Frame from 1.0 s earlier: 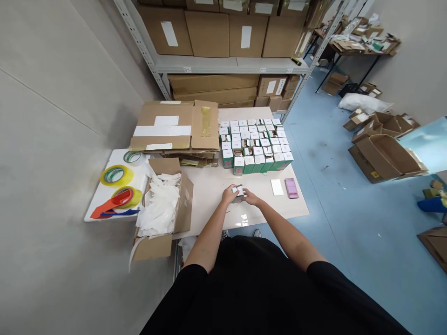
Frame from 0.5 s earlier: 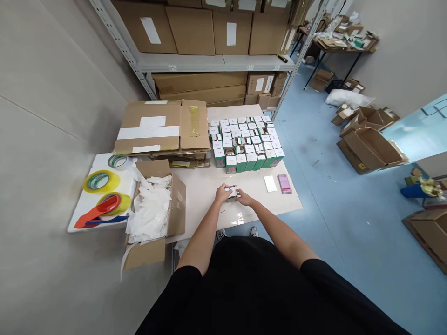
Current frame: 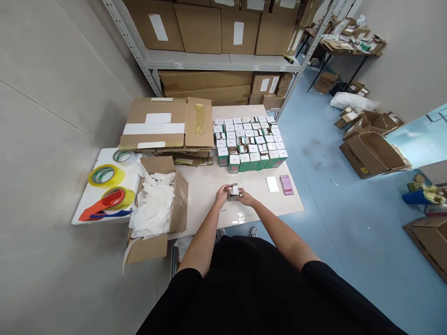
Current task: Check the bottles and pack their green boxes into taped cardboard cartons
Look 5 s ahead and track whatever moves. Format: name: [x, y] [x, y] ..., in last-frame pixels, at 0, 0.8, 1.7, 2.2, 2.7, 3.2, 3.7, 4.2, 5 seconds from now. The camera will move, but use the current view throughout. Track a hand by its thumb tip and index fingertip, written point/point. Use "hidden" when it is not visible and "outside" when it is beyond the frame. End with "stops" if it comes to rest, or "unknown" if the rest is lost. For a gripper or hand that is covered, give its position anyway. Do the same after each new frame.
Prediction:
pink bottle: hidden hidden [235, 192] [235, 192] [235, 191] [237, 177] [239, 166] [236, 166] [244, 162]
left hand: [231, 190]/[231, 185] [237, 199]/[233, 187] [237, 199]/[232, 187] [238, 199]/[231, 187] [238, 200]/[234, 186] [237, 199]/[231, 186] [226, 176]/[220, 166] [248, 161]/[215, 133] [251, 153]/[222, 125]
right hand: [235, 199]/[236, 189] [238, 193]/[241, 189] [241, 192]/[242, 185] [239, 190]/[236, 188] [234, 196]/[238, 191] [237, 170]/[241, 165] [238, 147]/[241, 132] [240, 155]/[241, 133] [245, 182]/[254, 149]

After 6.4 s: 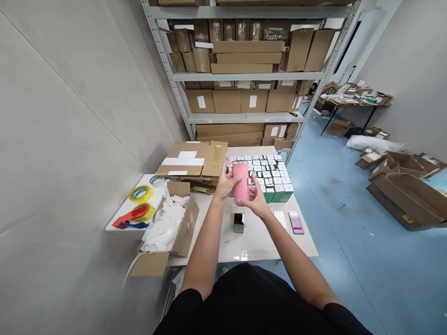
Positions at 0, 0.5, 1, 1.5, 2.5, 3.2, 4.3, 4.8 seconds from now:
pink bottle: [241, 183] [238, 189] [237, 200] [236, 209] [239, 221] hidden hidden hidden
left hand: [244, 176]/[227, 159] [240, 178]/[232, 165] [239, 195]/[234, 182] [237, 206]/[232, 194] [241, 224]/[238, 214] [238, 223]/[236, 219] [240, 224]/[236, 217] [236, 226]/[236, 218]
right hand: [237, 201]/[253, 175] [238, 207]/[252, 179] [244, 215]/[248, 198] [243, 223]/[243, 221] [245, 219]/[247, 224] [242, 229]/[241, 222] [241, 213]/[241, 214] [245, 222]/[241, 218]

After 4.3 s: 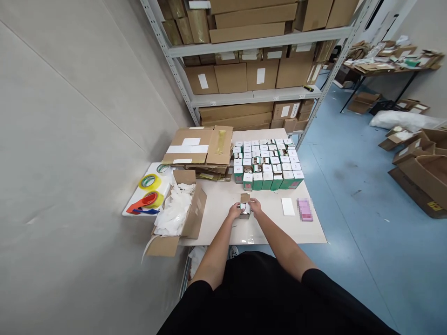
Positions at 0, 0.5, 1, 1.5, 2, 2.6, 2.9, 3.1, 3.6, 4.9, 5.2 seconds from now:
small green and white box: [244, 209] [244, 210] [244, 210] [244, 210] [235, 202] [225, 195] [216, 197] stops
orange and blue tape dispenser: [146, 202] [146, 202] [146, 202] [146, 202] [146, 202] [146, 202] [146, 202] [146, 202] [154, 204] [266, 199] [280, 213]
left hand: [245, 211]/[242, 204] [241, 212]/[242, 205] [242, 213]/[243, 208] [244, 216]/[245, 209] [231, 207]/[232, 197] [216, 201]/[216, 190] [189, 193]/[188, 183] [162, 200]/[159, 189] [105, 234]/[101, 227] [215, 187]/[213, 179] [235, 192]/[233, 186]
right hand: [246, 200]/[247, 201] [250, 209]/[246, 205] [248, 214]/[245, 210] [249, 220]/[246, 208] [235, 207]/[235, 196] [218, 200]/[219, 190] [205, 197]/[202, 188] [176, 202]/[172, 194] [154, 214]/[155, 206] [262, 205]/[264, 199] [280, 220]/[279, 215]

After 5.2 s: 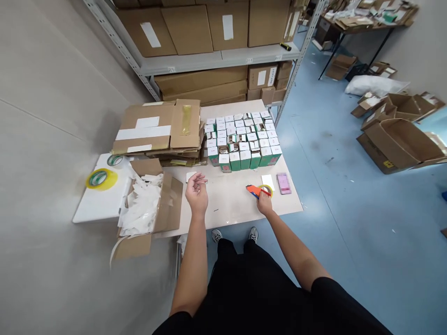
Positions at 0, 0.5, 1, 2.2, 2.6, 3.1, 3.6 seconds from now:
orange and blue tape dispenser: [260, 192] [272, 198] stops
cardboard carton with white labels: [157, 128] [157, 128] [157, 128] [154, 129] [142, 121] [165, 98] [222, 126]
left hand: [203, 181]/[201, 174] [208, 177]/[206, 169] [179, 169]/[176, 159] [121, 138]/[120, 140] [84, 128]/[87, 133] [96, 126]/[97, 111] [169, 145]/[160, 131]
right hand: [259, 199]/[259, 194] [268, 202]/[270, 198] [213, 166]/[214, 155] [169, 148]/[173, 141] [186, 127]/[194, 123] [217, 121]/[227, 113] [269, 154]/[282, 146]

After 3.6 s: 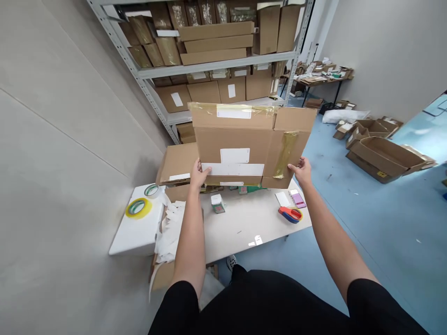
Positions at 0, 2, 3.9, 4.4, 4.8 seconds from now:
cardboard carton with white labels: [248, 149] [253, 212] stops
left hand: [211, 166]/[203, 157] [232, 222]/[222, 204] [229, 232]/[234, 230] [232, 229]/[234, 222] [229, 218]/[225, 213]
right hand: [288, 165]/[296, 158] [281, 195]/[279, 187] [275, 188]/[271, 179] [267, 193]/[268, 179] [282, 191]/[273, 194]

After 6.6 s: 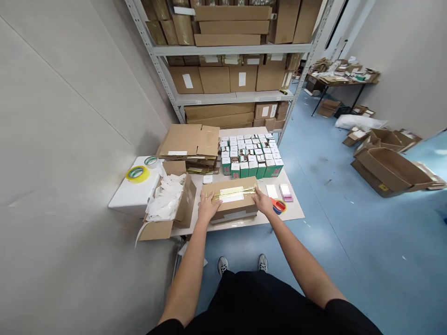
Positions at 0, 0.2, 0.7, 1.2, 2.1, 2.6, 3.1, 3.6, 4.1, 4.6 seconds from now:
orange and blue tape dispenser: [278, 206] [278, 206] [278, 206] [278, 206] [278, 206] [278, 206] [279, 206] [287, 197] [265, 179] [253, 195]
cardboard carton with white labels: [231, 199] [231, 203] [231, 202] [231, 209] [234, 203] [239, 202] [242, 201] [243, 200] [246, 204] [244, 205]
left hand: [221, 201]/[213, 193] [220, 205]/[211, 198] [220, 203]/[210, 198] [218, 207]/[211, 203] [223, 203]/[217, 199] [230, 201]/[221, 196] [233, 200]/[225, 194] [235, 200]/[227, 194] [239, 199]/[232, 193] [235, 203]/[228, 191]
right hand: [254, 197]/[256, 188] [253, 199]/[254, 190] [251, 194]/[251, 185] [249, 199]/[249, 193] [253, 194]/[254, 190] [269, 194]/[269, 184] [277, 212]/[279, 207] [290, 203]/[289, 199] [266, 187]/[267, 185] [252, 203]/[254, 201]

